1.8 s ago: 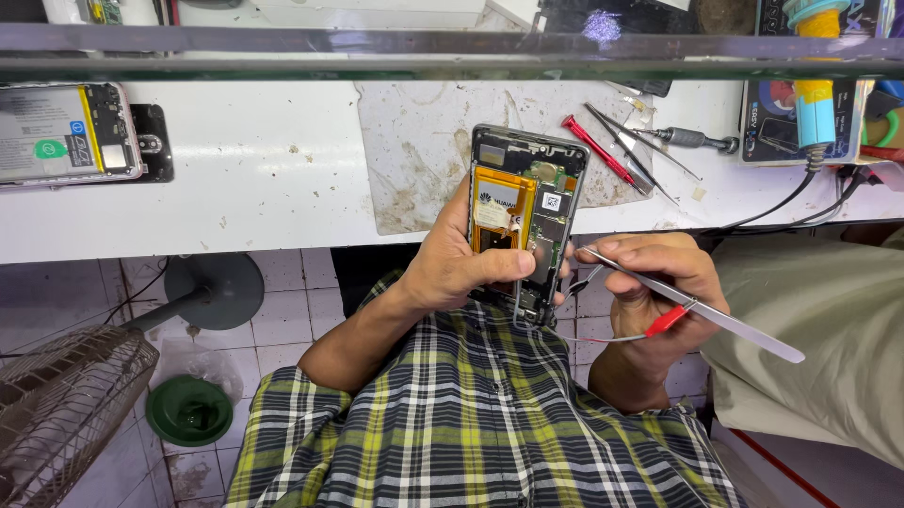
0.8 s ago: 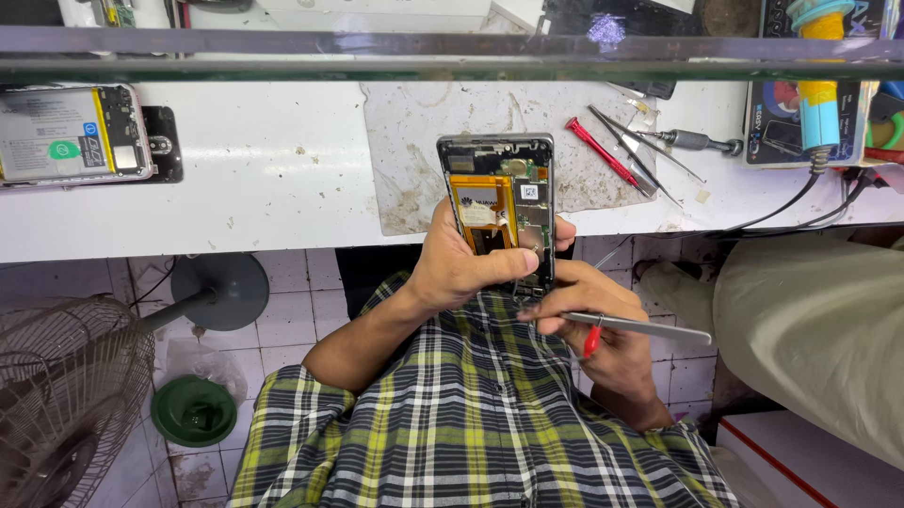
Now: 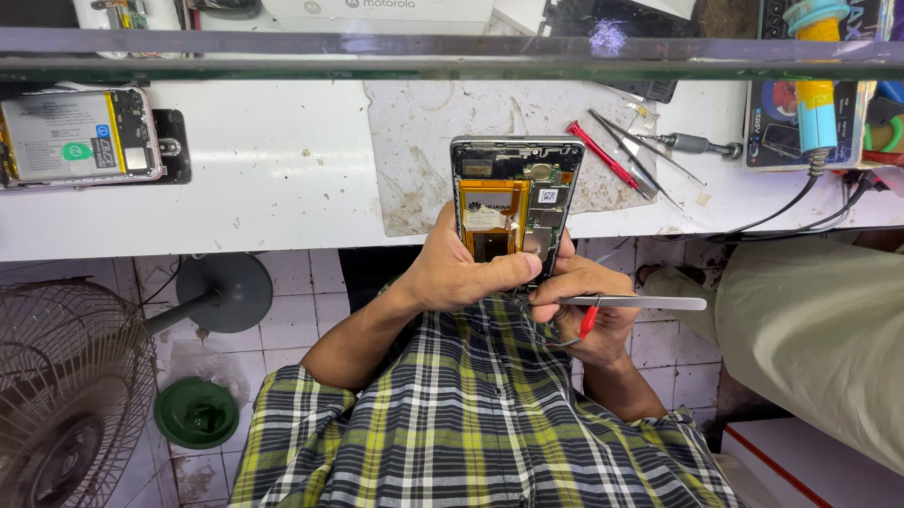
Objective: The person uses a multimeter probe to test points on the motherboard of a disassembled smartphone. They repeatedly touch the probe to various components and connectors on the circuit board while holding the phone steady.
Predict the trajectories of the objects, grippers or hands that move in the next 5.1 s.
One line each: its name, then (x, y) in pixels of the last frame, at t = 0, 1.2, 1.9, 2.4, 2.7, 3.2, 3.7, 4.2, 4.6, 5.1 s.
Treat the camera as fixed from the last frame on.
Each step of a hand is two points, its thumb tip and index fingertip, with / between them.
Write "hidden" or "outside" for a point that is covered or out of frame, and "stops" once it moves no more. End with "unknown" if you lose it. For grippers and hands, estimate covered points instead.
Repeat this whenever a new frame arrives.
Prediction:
opened Huawei smartphone with orange-edged battery: (513, 212) (532, 208) (541, 211) (546, 209) (533, 212) (527, 219) (450, 202) (417, 142) (413, 144) (424, 172)
long flat silver tweezers: (624, 302) (704, 321) (681, 334) (693, 339) (707, 335) (720, 324) (617, 249) (598, 228) (587, 225) (596, 234)
red alligator clip test lead: (589, 320) (663, 332) (636, 338) (649, 344) (664, 342) (681, 338) (593, 273) (573, 250) (562, 247) (608, 264)
left hand: (538, 266)/(555, 233) (539, 258)/(559, 215) (543, 263)/(558, 204) (546, 263)/(565, 206) (543, 268)/(567, 231) (532, 276)/(560, 243) (460, 252)/(485, 219) (455, 210)/(471, 184) (450, 209)/(467, 182) (436, 215)/(458, 184)
right hand: (536, 310)/(543, 297) (609, 278)/(642, 264) (584, 271)/(625, 266) (607, 275)/(642, 272) (617, 272)/(654, 271) (621, 279)/(654, 270) (555, 249)/(556, 221) (547, 239)/(553, 210) (538, 233)/(542, 211) (567, 246)/(568, 224)

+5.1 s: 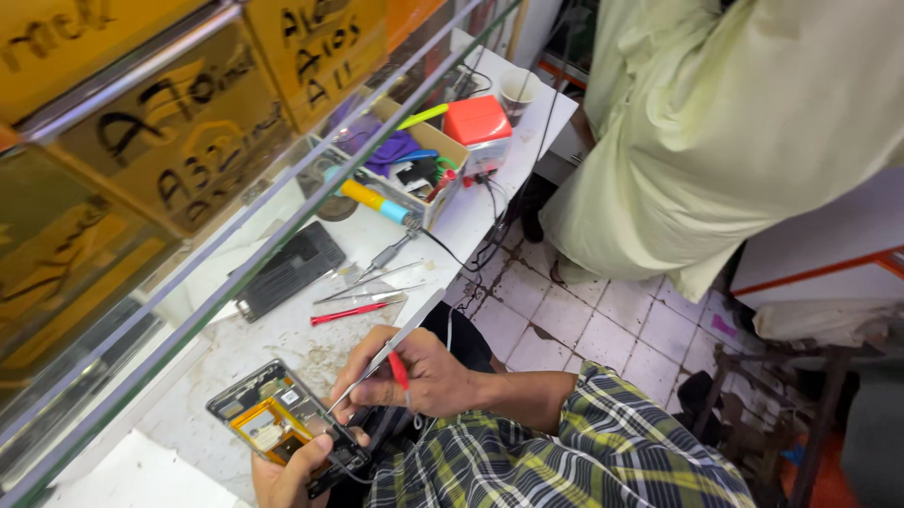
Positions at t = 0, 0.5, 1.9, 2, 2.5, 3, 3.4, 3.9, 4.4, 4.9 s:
opened Huawei smartphone with orange-edged battery: (285, 428) (300, 413) (336, 393) (340, 390) (347, 379) (350, 379) (354, 377) stops
long flat silver tweezers: (370, 367) (396, 338) (444, 324) (442, 324) (444, 375) (448, 390) (436, 400) (436, 390) (440, 382) (440, 380)
red alligator clip test lead: (398, 371) (408, 354) (445, 350) (444, 350) (436, 399) (434, 412) (420, 420) (418, 413) (421, 406) (423, 404)
left hand: (322, 443)/(320, 405) (331, 424)/(333, 396) (368, 420)/(367, 382) (371, 417)/(371, 382) (374, 410)/(348, 364) (381, 416)/(348, 363) (383, 412)/(361, 362) stops
right hand: (359, 393)/(348, 381) (372, 381)/(369, 366) (399, 358)/(400, 338) (397, 358)/(398, 338) (387, 386)/(391, 369) (387, 400)/(391, 380) (374, 404)/(374, 390) (373, 397)/(376, 383) (375, 392)/(379, 376) (375, 391)/(382, 376)

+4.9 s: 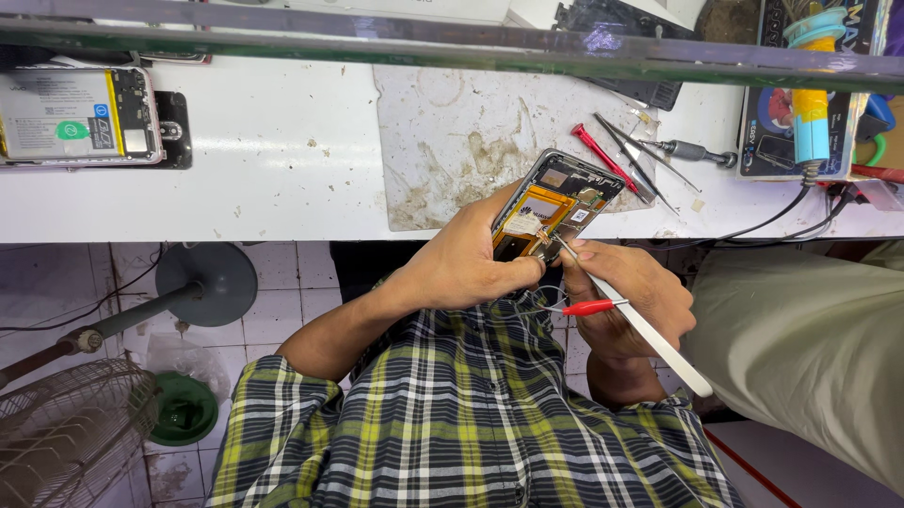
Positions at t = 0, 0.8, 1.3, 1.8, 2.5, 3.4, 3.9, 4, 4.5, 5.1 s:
opened Huawei smartphone with orange-edged battery: (551, 213) (518, 230) (523, 235) (549, 237) (772, 378) outside outside outside outside outside
long flat silver tweezers: (631, 313) (584, 339) (585, 357) (602, 366) outside outside outside outside outside outside
red alligator clip test lead: (589, 308) (552, 328) (554, 344) (571, 351) (690, 493) outside outside outside outside outside
left hand: (534, 267)/(562, 202) (520, 274)/(539, 226) (524, 282)/(546, 233) (548, 282)/(569, 233) (716, 391)/(781, 359) outside outside outside outside outside
right hand: (560, 248)/(587, 249) (542, 276)/(563, 268) (544, 291)/(564, 283) (565, 295)/(589, 289) (726, 406)/(763, 437) outside outside outside outside outside

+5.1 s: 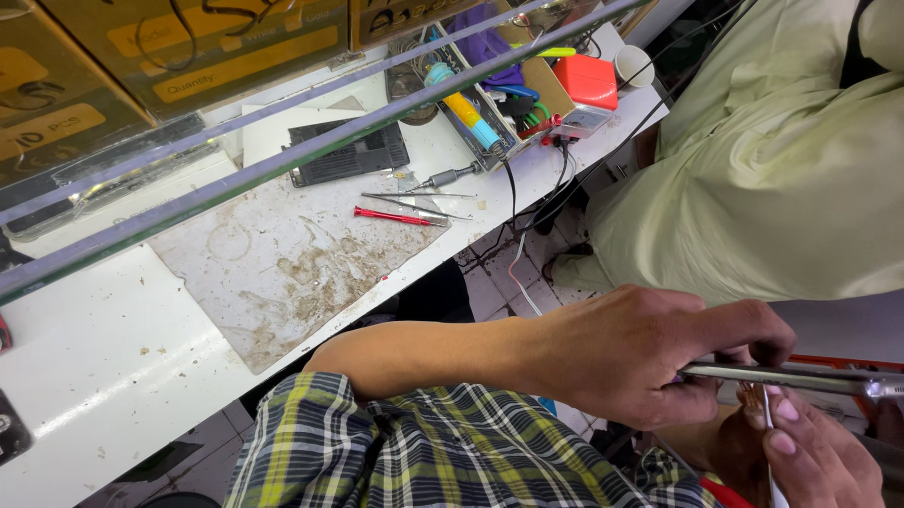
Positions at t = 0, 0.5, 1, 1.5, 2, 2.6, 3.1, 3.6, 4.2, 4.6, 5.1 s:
opened Huawei smartphone with orange-edged battery: (794, 378) (767, 351) (779, 351) (792, 369) (791, 361) (797, 369) (803, 372) (803, 373) (804, 371) (804, 374) (810, 377)
long flat silver tweezers: (771, 454) (748, 456) (756, 448) (769, 456) (765, 451) (770, 456) (773, 458) (772, 457) (769, 457) (767, 455) (772, 461)
left hand: (735, 414)/(761, 351) (688, 383)/(724, 326) (694, 386)/(732, 329) (724, 406)/(763, 340) (716, 402)/(755, 330) (719, 407)/(777, 341) (731, 409)/(776, 346) (729, 409)/(782, 346) (727, 406)/(771, 345) (726, 405)/(776, 346) (709, 398)/(810, 340)
right hand: (772, 439)/(782, 427) (728, 404)/(753, 403) (747, 425)/(759, 409) (778, 450)/(771, 423) (770, 452)/(769, 419) (770, 448)/(778, 425) (776, 457)/(778, 425) (775, 459)/(776, 425) (767, 444)/(773, 422) (770, 448)/(775, 423) (768, 439)/(778, 424)

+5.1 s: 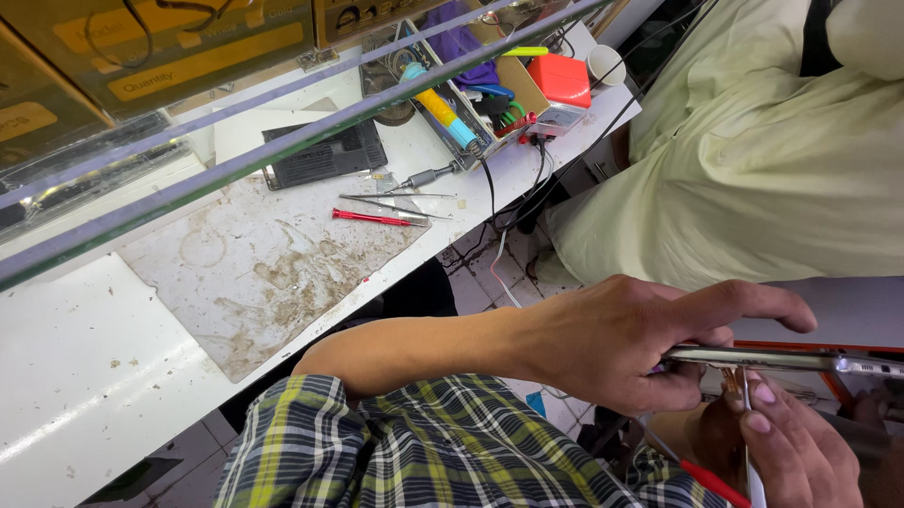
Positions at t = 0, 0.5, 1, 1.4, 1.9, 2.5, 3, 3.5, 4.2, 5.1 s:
opened Huawei smartphone with orange-edged battery: (780, 360) (783, 363) (782, 364) (779, 362) (759, 349) (347, 271) (274, 288) (257, 292) stops
long flat silver tweezers: (750, 444) (752, 444) (745, 452) (741, 449) (730, 446) (572, 316) (417, 286) (348, 310) (355, 313) (377, 233)
red alligator clip test lead: (715, 483) (716, 484) (706, 486) (705, 482) (696, 473) (549, 326) (419, 281) (356, 318) (348, 339) hidden
left hand: (686, 385)/(777, 324) (682, 388)/(791, 314) (662, 389)/(789, 318) (666, 385)/(781, 318) (677, 379)/(763, 304) (364, 275)/(366, 268) (289, 268)/(276, 234) (362, 322)/(354, 312) (358, 344)/(354, 336) (301, 333)/(259, 304)
right hand: (745, 424)/(754, 409) (753, 430)/(762, 414) (717, 426)/(749, 413) (718, 424)/(748, 409) (702, 401)/(737, 393) (500, 287)/(521, 281) (404, 287)/(395, 272) (369, 317)/(355, 300) (368, 305)/(367, 295) (463, 316)/(453, 295)

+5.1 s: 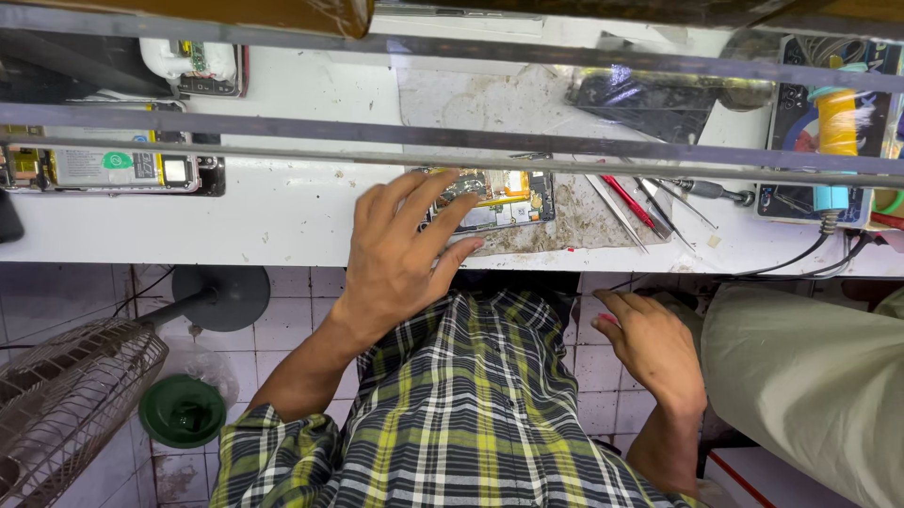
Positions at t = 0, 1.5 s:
opened Huawei smartphone with orange-edged battery: (487, 198) (506, 220)
left hand: (476, 248)/(466, 200) (488, 200)/(481, 190)
right hand: (595, 321)/(600, 296) (506, 208)/(507, 192)

